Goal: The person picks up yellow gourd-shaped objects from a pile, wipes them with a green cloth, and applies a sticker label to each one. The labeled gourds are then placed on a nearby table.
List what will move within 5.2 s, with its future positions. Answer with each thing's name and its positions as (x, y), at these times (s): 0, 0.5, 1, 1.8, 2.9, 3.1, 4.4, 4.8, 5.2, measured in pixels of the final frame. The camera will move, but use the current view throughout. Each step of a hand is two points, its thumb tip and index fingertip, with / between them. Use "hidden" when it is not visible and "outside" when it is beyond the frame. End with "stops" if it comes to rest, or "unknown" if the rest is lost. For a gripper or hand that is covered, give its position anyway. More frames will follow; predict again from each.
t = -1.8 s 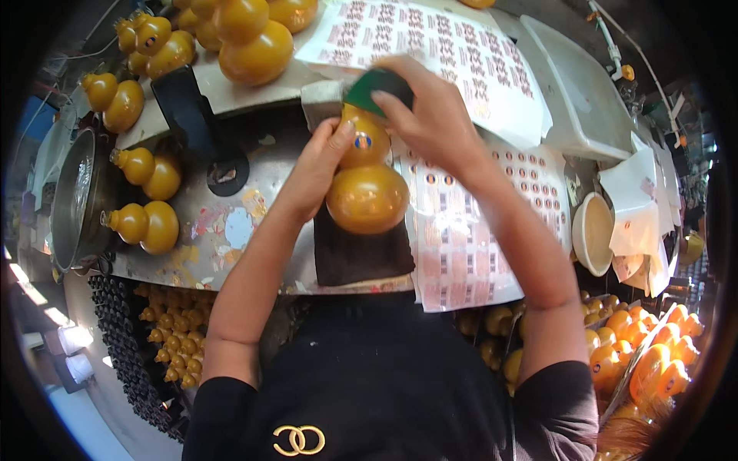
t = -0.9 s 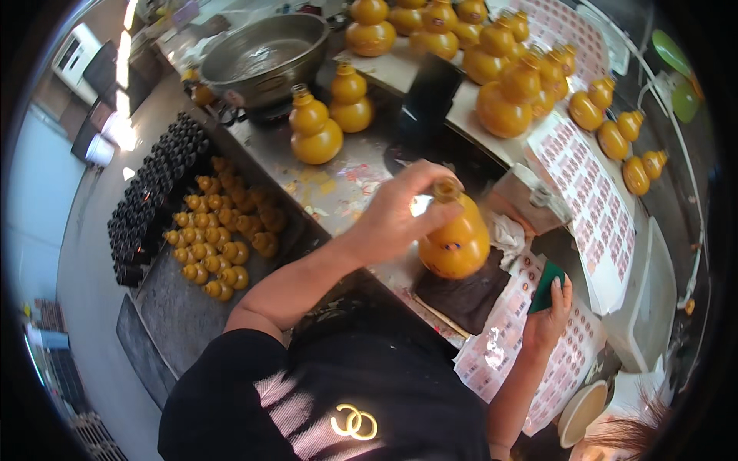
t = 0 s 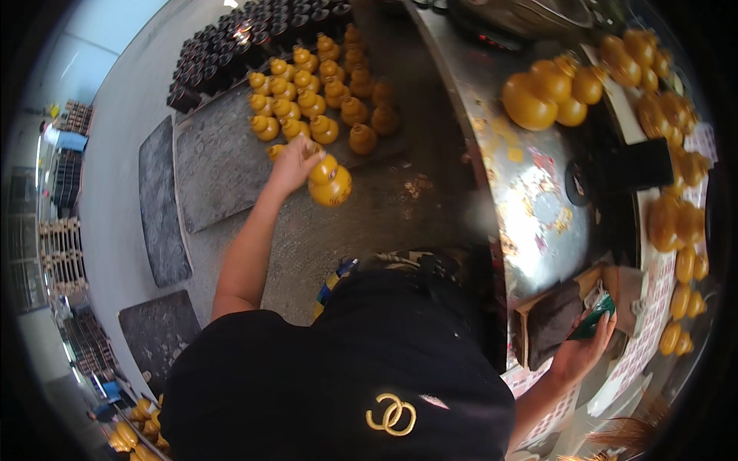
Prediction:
yellow gourd-shaped bottle: (327, 181) (257, 198) (255, 191) (238, 205) (238, 205) (238, 205) (238, 205) (238, 205) hidden
yellow gourd-shaped bottle: (536, 95) (536, 95) (536, 95) (536, 95) (536, 95) (536, 95) (540, 98) (532, 89) (535, 59)
flat green scraper: (593, 317) (565, 279) (523, 249) (490, 256) (485, 232) (483, 234) (509, 312) (531, 334) (526, 359)
left hand: (322, 155)/(308, 154) (246, 197)/(240, 198) (242, 189)/(237, 192) (409, 154)/(416, 145) (414, 182)/(415, 177) (409, 205)/(409, 203) (568, 82)/(577, 62) (563, 68)/(558, 49) (551, 13)/(552, 9)
right hand: (607, 320)/(612, 305) (582, 276)/(589, 260) (538, 237)/(542, 228) (497, 239)/(518, 244) (492, 217)/(512, 220) (492, 219)/(512, 222) (534, 289)/(532, 301) (563, 313)/(552, 326) (557, 345)/(544, 354)

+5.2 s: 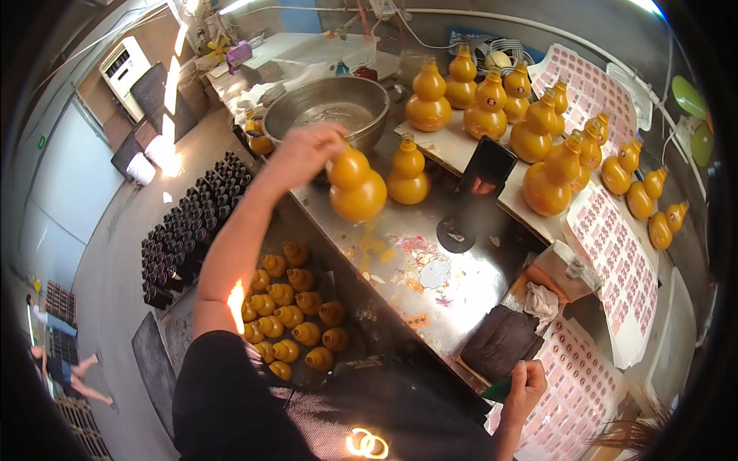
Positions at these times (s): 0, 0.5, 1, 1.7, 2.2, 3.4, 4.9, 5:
yellow gourd-shaped bottle: (355, 186) (328, 104) (313, 106) (295, 109) (484, 252) (531, 314) (535, 308) (534, 308)
flat green scraper: (498, 391) (500, 390) (497, 383) (518, 383) (503, 380) (595, 345) (566, 372) (565, 371)
left hand: (339, 147)/(341, 142) (323, 89)/(322, 86) (329, 114)/(332, 113) (292, 82)/(287, 76) (514, 183)/(512, 185) (516, 348)/(549, 319) (516, 347)/(534, 285) (520, 340)/(533, 285)
right hand: (520, 362)/(516, 376) (523, 363)/(516, 377) (517, 356)/(514, 370) (550, 363)/(530, 373) (506, 341)/(536, 311) (620, 321)/(611, 318) (559, 331)/(558, 325) (559, 329)/(558, 321)

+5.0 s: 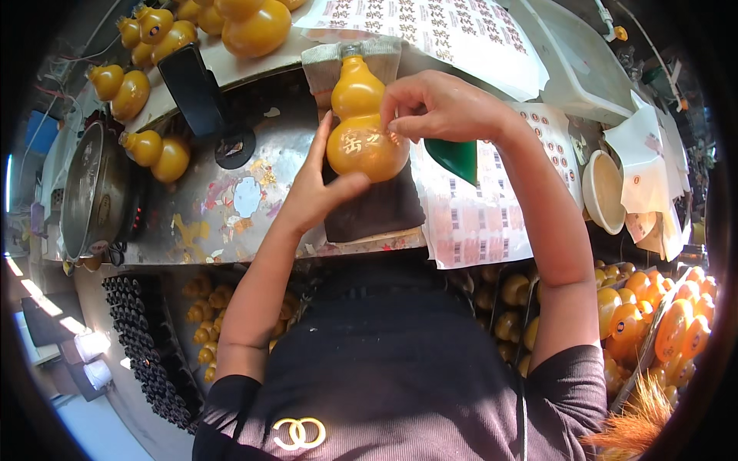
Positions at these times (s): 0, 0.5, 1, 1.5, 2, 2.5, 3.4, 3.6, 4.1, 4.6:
flat green scraper: (455, 157) (442, 195) (430, 197) (428, 197) (427, 203) (425, 204) (425, 201) (425, 200) (397, 184) (424, 183)
right hand: (395, 125)/(388, 118) (391, 151)/(389, 132) (390, 146)/(391, 128) (393, 147)/(389, 129) (392, 153)/(391, 129) (390, 152)/(390, 128) (394, 150)/(390, 130) (410, 145)/(399, 134) (391, 185)/(405, 170) (420, 175)/(431, 174)

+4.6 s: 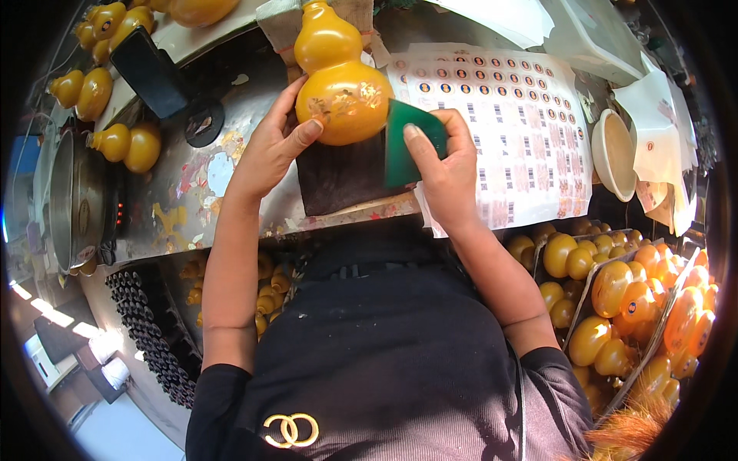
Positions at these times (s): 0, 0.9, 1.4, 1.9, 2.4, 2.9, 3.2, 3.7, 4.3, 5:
flat green scraper: (413, 141) (410, 149) (408, 143) (409, 145) (409, 144) (412, 148) (409, 150) (389, 112) (415, 100) (348, 150)
left hand: (324, 121)/(309, 78) (333, 106)/(313, 70) (308, 97)/(316, 76) (341, 85)/(312, 59) (331, 76)/(310, 55) (301, 92)/(316, 78) (306, 95)/(314, 80) (296, 87)/(299, 63) (294, 85)/(311, 67) (299, 80)/(327, 65)
right hand: (407, 132)/(422, 130) (369, 87)/(381, 79) (375, 79)/(367, 87) (372, 84)/(364, 85) (372, 74)/(366, 83) (382, 80)/(366, 92) (375, 80)/(362, 89) (388, 106)/(389, 84) (410, 92)/(421, 79) (364, 165)/(343, 147)

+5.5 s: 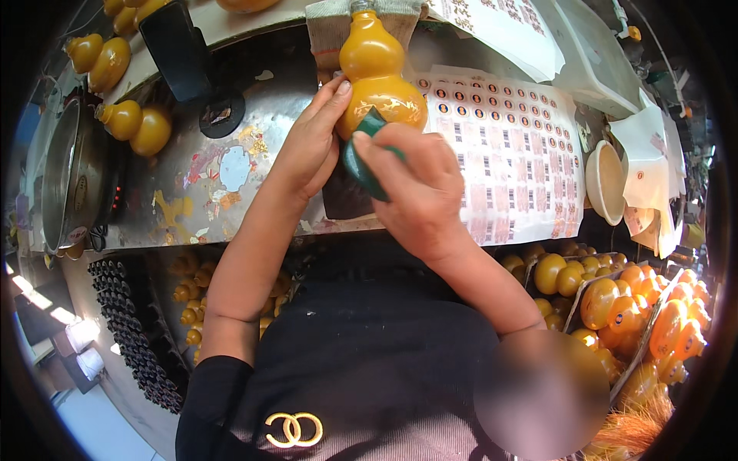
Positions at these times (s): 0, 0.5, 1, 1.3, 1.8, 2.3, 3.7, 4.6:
yellow gourd-shaped bottle: (378, 88) (377, 95) (375, 93) (377, 95) (374, 93) (369, 92) (348, 96) (331, 105)
flat green scraper: (369, 156) (387, 81) (381, 52) (407, 71) (436, 88) (431, 114) (548, 131) (558, 135)
gold character decal: (384, 109) (381, 118) (378, 113) (384, 116) (377, 118) (376, 115) (354, 124) (337, 134)
left hand: (345, 84)/(362, 74) (317, 91)/(344, 79) (318, 90)/(342, 76) (333, 86)/(347, 75) (331, 84)/(348, 72) (330, 86)/(344, 73) (275, 94)/(296, 76) (278, 86)/(290, 75)
right hand: (379, 169)/(366, 146) (389, 84)/(382, 52) (383, 60)/(378, 31) (405, 70)/(406, 46) (431, 82)/(434, 73) (422, 114)/(443, 101) (554, 109)/(548, 107) (550, 106)/(550, 106)

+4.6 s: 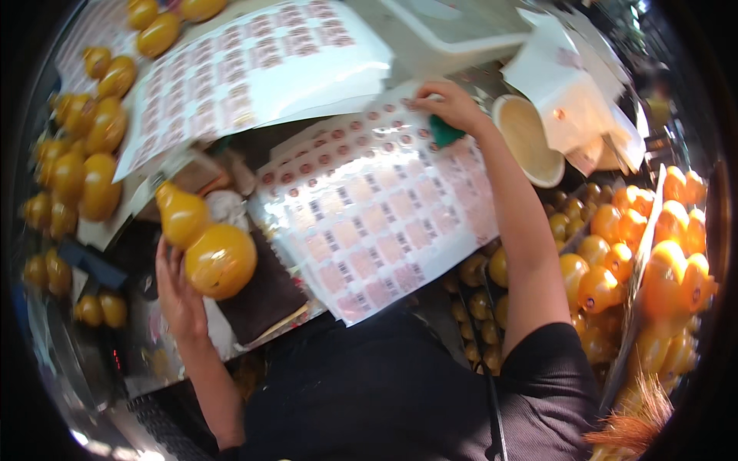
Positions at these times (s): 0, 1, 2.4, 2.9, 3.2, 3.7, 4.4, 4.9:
flat green scraper: (445, 129) (247, 224) (257, 229) (255, 216) (254, 223) (259, 229) (186, 188) (175, 196)
left hand: (158, 259)/(167, 234) (185, 218)/(185, 194) (178, 207)/(192, 192) (176, 210)/(192, 192) (193, 218)/(191, 192) (176, 203)/(194, 191) (191, 219)/(190, 192) (194, 221)/(190, 193)
right hand: (421, 105)/(423, 102) (193, 198)/(203, 193) (187, 211)/(211, 198) (190, 197)/(215, 209) (182, 204)/(219, 208) (193, 214)/(218, 201) (180, 189)/(180, 171) (168, 197)/(162, 181)

